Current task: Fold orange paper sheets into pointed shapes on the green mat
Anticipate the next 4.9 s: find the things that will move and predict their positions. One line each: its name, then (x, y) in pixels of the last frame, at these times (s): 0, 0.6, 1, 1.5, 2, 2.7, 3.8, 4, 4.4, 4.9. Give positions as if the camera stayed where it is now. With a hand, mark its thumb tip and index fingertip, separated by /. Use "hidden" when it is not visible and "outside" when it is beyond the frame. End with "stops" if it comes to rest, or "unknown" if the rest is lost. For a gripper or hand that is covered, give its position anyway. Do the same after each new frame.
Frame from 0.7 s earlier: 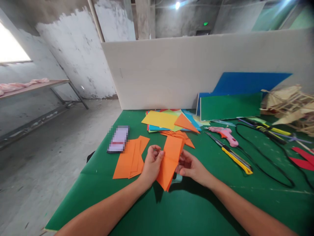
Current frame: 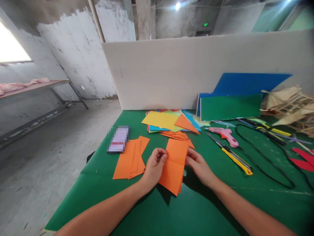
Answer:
orange paper sheet: (175, 166) (180, 169) (178, 166) (174, 171) stops
left hand: (169, 155)/(167, 157) (183, 196)/(203, 195) (176, 180)/(183, 176) (163, 159)/(166, 162) (175, 180)/(179, 165) (178, 186)/(171, 158) (179, 188)/(174, 156) stops
right hand: (182, 156)/(177, 149) (177, 163)/(176, 149) (178, 163)/(175, 148) (180, 160)/(176, 152) (181, 161)/(179, 148) (177, 164)/(176, 167) (184, 152)/(182, 151) (180, 159)/(177, 161) (179, 166)/(176, 167) (178, 167)/(174, 168)

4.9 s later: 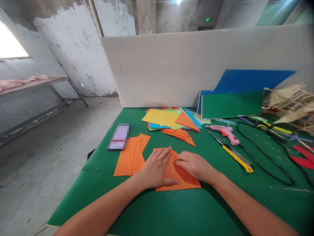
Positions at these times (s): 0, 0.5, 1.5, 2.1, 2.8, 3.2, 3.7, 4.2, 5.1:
left hand: (180, 184)/(174, 153) (180, 185)/(175, 154) (179, 186)/(174, 156) (179, 184)/(175, 159) (174, 161)/(171, 161) (174, 162)/(171, 153) (174, 162)/(175, 152) (174, 161)/(172, 151) (161, 154)/(160, 142)
right hand: (179, 164)/(175, 165) (178, 165)/(175, 165) (178, 164)/(174, 165) (179, 165)/(173, 165) (182, 160)/(173, 163) (179, 158)/(174, 154) (191, 161)/(189, 163) (183, 161)/(180, 155) (178, 161)/(172, 158)

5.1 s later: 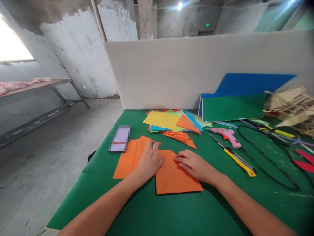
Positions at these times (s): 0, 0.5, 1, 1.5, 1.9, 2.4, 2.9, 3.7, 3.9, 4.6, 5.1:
left hand: (162, 157)/(162, 145) (166, 163)/(168, 165) (171, 165)/(171, 169) (171, 167)/(173, 169) (172, 167)/(174, 170) (170, 167)/(173, 169) (169, 166)/(170, 168) (168, 165)/(170, 168) (169, 165)/(170, 168) (171, 165)/(169, 164) (171, 165)/(170, 164)
right hand: (180, 164)/(173, 161) (178, 162)/(171, 158) (178, 162)/(172, 161) (177, 162)/(172, 162) (177, 162)/(172, 163) (177, 160)/(169, 153) (176, 159)/(173, 160) (176, 161)/(171, 160) stops

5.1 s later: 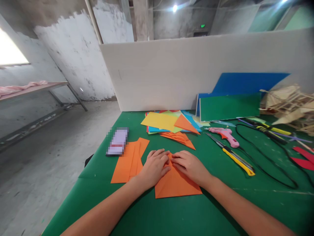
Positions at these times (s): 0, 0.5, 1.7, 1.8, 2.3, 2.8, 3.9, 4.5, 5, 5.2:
left hand: (170, 167)/(168, 166) (170, 168)/(169, 166) (171, 167)/(169, 165) (172, 166)/(170, 165) (171, 166)/(173, 162) stops
right hand: (173, 163)/(169, 162) (174, 164)/(174, 162) (175, 164)/(169, 162) (175, 164)/(169, 162) (175, 164)/(175, 165) (183, 167)/(187, 169) (180, 169)/(179, 171) (179, 167)/(179, 171) (185, 162)/(192, 169) (186, 164)/(196, 172)

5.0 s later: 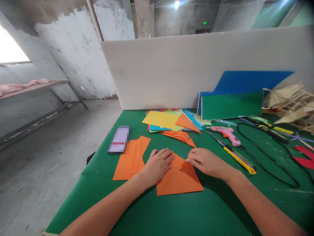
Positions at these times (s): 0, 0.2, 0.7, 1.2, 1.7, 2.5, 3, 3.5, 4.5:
left hand: (173, 164)/(176, 158) (172, 164)/(176, 158) (172, 164)/(175, 159) (171, 165)/(170, 164) (156, 175)/(157, 179) (168, 164)/(171, 161) (164, 165)/(169, 166) (168, 166)/(173, 163) (169, 166)/(176, 159)
right hand: (186, 160)/(193, 167) (187, 162)/(197, 170) (182, 159)/(180, 161) (177, 160)/(173, 161) (176, 164)/(175, 163) (177, 165)/(175, 155) (176, 172)/(173, 157) (181, 157)/(177, 152) (185, 159)/(179, 161)

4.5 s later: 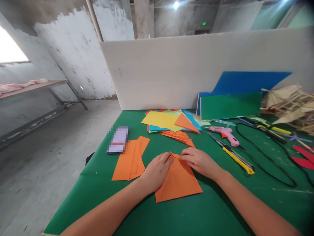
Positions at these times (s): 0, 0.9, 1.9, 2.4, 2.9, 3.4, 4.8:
right hand: (184, 159)/(178, 161) (184, 159)/(178, 162) (183, 159)/(178, 161) (183, 159)/(179, 162) (181, 159)/(175, 158) (182, 157)/(170, 154) (181, 160)/(173, 154)

